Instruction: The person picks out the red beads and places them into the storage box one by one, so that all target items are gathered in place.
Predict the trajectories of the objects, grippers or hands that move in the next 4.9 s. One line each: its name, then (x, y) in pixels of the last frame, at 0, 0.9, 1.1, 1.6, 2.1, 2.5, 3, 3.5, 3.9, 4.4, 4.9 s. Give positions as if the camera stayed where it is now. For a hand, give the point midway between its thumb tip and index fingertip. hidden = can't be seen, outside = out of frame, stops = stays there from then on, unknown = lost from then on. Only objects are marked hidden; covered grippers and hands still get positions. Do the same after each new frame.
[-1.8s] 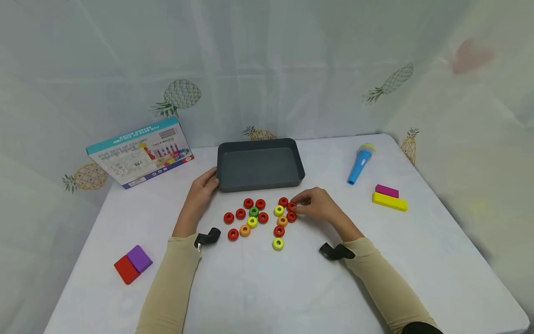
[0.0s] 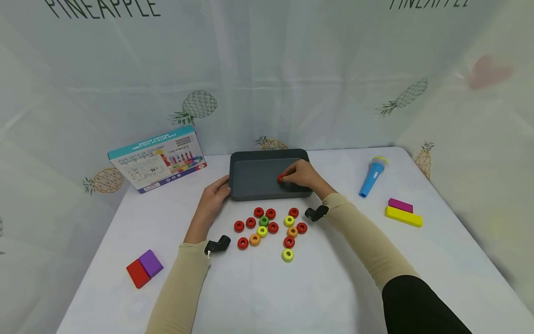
red bead: (301, 227) (301, 227) (301, 227) (302, 227) (302, 227) (301, 225) (295, 184) (287, 184) (286, 187) stops
right hand: (284, 178) (298, 187) (303, 203) (305, 231) (306, 231) (306, 228) (300, 187) (291, 186) (290, 189) (291, 187) (292, 213)

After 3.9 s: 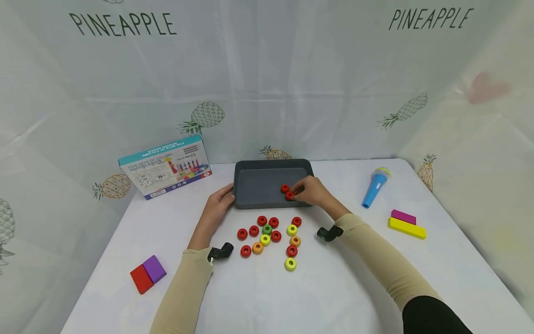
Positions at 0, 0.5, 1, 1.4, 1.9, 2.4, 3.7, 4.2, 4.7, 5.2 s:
red bead: (291, 250) (291, 250) (291, 250) (291, 250) (292, 249) (291, 241) (287, 178) stops
right hand: (294, 197) (294, 195) (295, 220) (291, 253) (290, 257) (290, 246) (288, 179) (289, 178) (297, 188) (303, 222)

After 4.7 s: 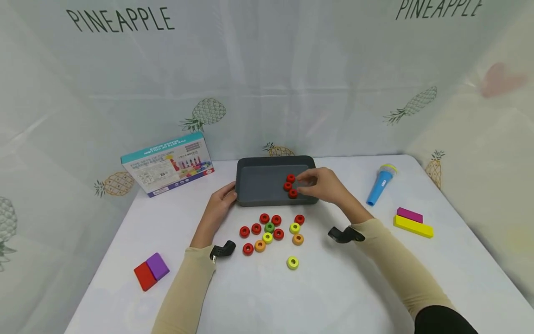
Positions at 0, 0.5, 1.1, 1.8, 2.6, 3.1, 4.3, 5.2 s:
red bead: (300, 219) (300, 219) (299, 219) (299, 215) (298, 179) (298, 184) stops
right hand: (300, 187) (305, 221) (303, 223) (304, 218) (301, 181) (301, 185) (281, 212) (276, 223)

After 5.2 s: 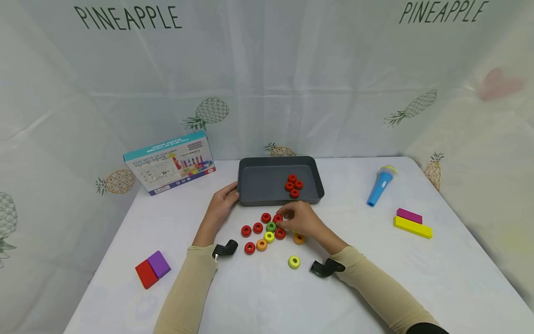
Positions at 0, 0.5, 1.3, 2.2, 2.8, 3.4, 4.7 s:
red bead: (278, 219) (276, 193) (269, 185) stops
red bead: (279, 234) (279, 234) (279, 234) (279, 234) (279, 234) (279, 233) (273, 195)
right hand: (278, 223) (278, 196) (270, 186) (271, 185) (279, 218) (279, 236) (274, 197)

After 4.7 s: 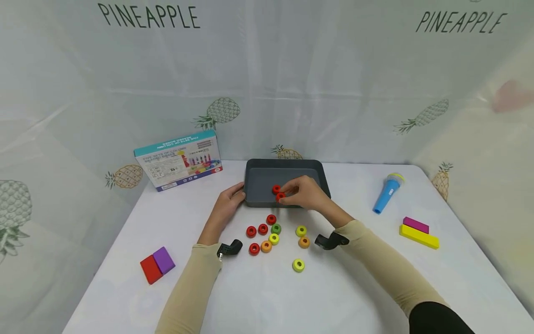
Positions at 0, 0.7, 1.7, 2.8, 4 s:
red bead: (280, 197) (277, 179) stops
right hand: (281, 199) (279, 179) (277, 180) (264, 219) (262, 232)

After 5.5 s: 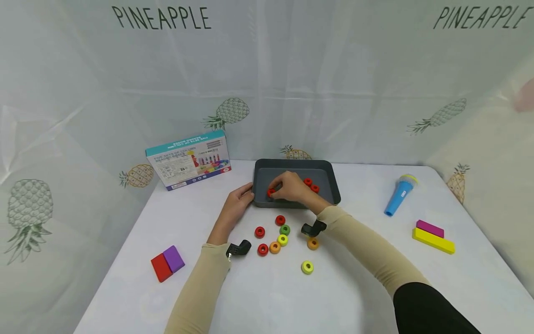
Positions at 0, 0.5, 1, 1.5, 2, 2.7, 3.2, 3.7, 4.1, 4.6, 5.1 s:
red bead: (259, 232) (259, 232) (259, 232) (259, 232) (259, 232) (259, 228) (265, 194) (268, 182) stops
right hand: (270, 194) (270, 197) (267, 194) (258, 220) (257, 234) (258, 231) (265, 197) (267, 184) stops

